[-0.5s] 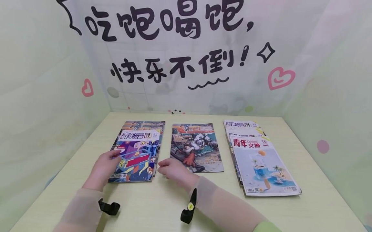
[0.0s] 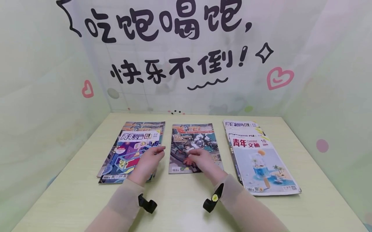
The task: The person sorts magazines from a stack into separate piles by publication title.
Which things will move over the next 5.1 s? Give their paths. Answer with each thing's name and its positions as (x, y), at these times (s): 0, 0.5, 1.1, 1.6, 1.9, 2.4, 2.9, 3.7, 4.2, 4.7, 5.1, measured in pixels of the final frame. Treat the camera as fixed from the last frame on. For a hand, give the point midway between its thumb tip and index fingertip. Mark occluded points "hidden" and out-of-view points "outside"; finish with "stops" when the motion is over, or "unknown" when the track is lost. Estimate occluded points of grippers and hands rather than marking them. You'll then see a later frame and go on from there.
left hand: (158, 149) (171, 147) (173, 152) (173, 154) (171, 153) (166, 153) (169, 152) stops
right hand: (182, 153) (203, 148) (209, 150) (208, 151) (208, 151) (209, 151) (209, 151) (212, 150) stops

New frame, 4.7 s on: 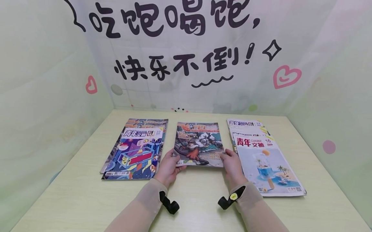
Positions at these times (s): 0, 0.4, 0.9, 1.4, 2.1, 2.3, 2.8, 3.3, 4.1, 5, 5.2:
comic-cover magazine with orange title: (199, 144) (199, 145) (199, 145) (199, 146) (198, 145) (198, 144) (184, 142) (153, 149) (159, 146) (191, 147) (193, 147)
left hand: (172, 150) (172, 150) (172, 150) (169, 149) (168, 151) (167, 151) (151, 148) (120, 157) (125, 155) (161, 153) (165, 155)
right hand: (217, 151) (217, 151) (216, 152) (216, 152) (216, 151) (216, 150) (202, 148) (174, 154) (179, 154) (209, 154) (212, 154)

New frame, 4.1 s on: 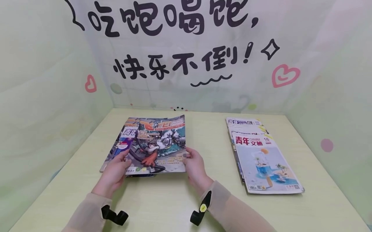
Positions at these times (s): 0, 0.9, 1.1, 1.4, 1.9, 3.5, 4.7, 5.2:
purple-blue illustrated Youth Digest magazine: (124, 146) (124, 146) (124, 146) (124, 146) (124, 146) (137, 146) (256, 166) (271, 171)
comic-cover magazine with orange title: (158, 145) (191, 146) (193, 146) stops
left hand: (125, 154) (161, 152) (164, 154) (161, 156) (129, 151) unknown
right hand: (178, 152) (209, 153) (211, 153) (209, 150) (167, 150) (156, 149) (269, 167) (288, 174)

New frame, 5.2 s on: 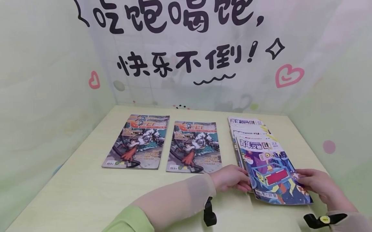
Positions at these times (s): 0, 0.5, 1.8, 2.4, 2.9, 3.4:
comic-cover magazine with orange title: (195, 146) (195, 146) (195, 147) (190, 145) (163, 148) hidden
left hand: (244, 178) (213, 167) (166, 144) (159, 145) (132, 150) unknown

